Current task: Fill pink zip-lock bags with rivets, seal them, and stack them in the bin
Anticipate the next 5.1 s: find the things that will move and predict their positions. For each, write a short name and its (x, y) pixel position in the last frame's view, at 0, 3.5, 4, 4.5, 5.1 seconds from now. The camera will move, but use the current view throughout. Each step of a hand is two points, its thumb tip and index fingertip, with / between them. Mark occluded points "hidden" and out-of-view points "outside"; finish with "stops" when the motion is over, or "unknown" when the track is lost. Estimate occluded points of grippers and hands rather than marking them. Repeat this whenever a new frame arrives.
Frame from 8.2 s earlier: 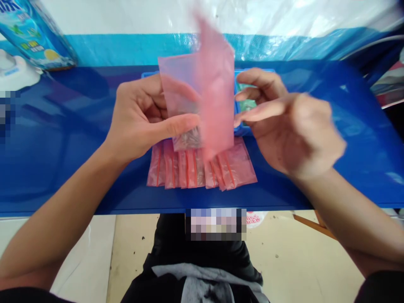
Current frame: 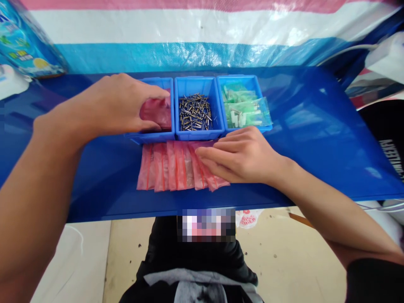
pink zip-lock bag: (216, 175) (197, 104) (196, 93) (195, 108) (186, 111)
left hand: (164, 124)/(168, 102) (134, 106)/(124, 69) (144, 94)/(148, 102) (148, 89)/(150, 105) (159, 80)/(172, 94)
right hand: (204, 158)/(201, 155) (243, 122)/(250, 96) (245, 110)/(247, 127) (246, 114)/(251, 135) (211, 145)/(205, 113)

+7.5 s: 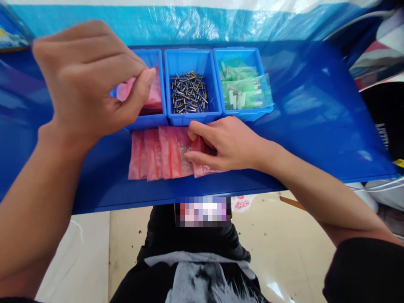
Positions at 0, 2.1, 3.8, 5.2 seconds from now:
pink zip-lock bag: (207, 155) (192, 50) (181, 64) (142, 86)
left hand: (154, 81)/(138, 83) (129, 139)/(91, 85) (160, 64)/(154, 83) (154, 124)/(146, 88)
right hand: (186, 154)/(195, 143) (246, 109)/(246, 98) (214, 113)/(202, 87) (195, 164)/(170, 140)

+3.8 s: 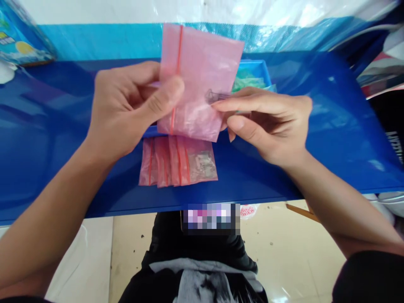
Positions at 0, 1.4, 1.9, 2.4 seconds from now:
pink zip-lock bag: (197, 84) (155, 98) (164, 101) (164, 101)
pink zip-lock bag: (201, 161) (201, 161) (207, 135) (204, 87)
left hand: (178, 84)/(169, 98) (165, 133)/(158, 99) (160, 90)/(147, 104) (134, 79)/(144, 66)
right hand: (225, 126)/(216, 104) (204, 172)/(180, 148) (225, 132)/(218, 139) (216, 149)/(222, 158)

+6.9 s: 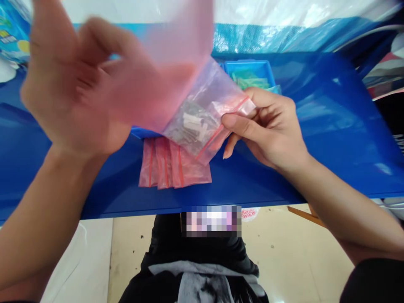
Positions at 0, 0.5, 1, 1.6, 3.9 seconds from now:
pink zip-lock bag: (186, 97) (202, 108) (134, 35) (151, 93) hidden
pink zip-lock bag: (191, 170) (191, 170) (191, 170) (191, 170) (212, 84)
right hand: (224, 132)/(228, 118) (253, 112)/(234, 95) (225, 149)/(212, 122) (195, 187)/(180, 171) unknown

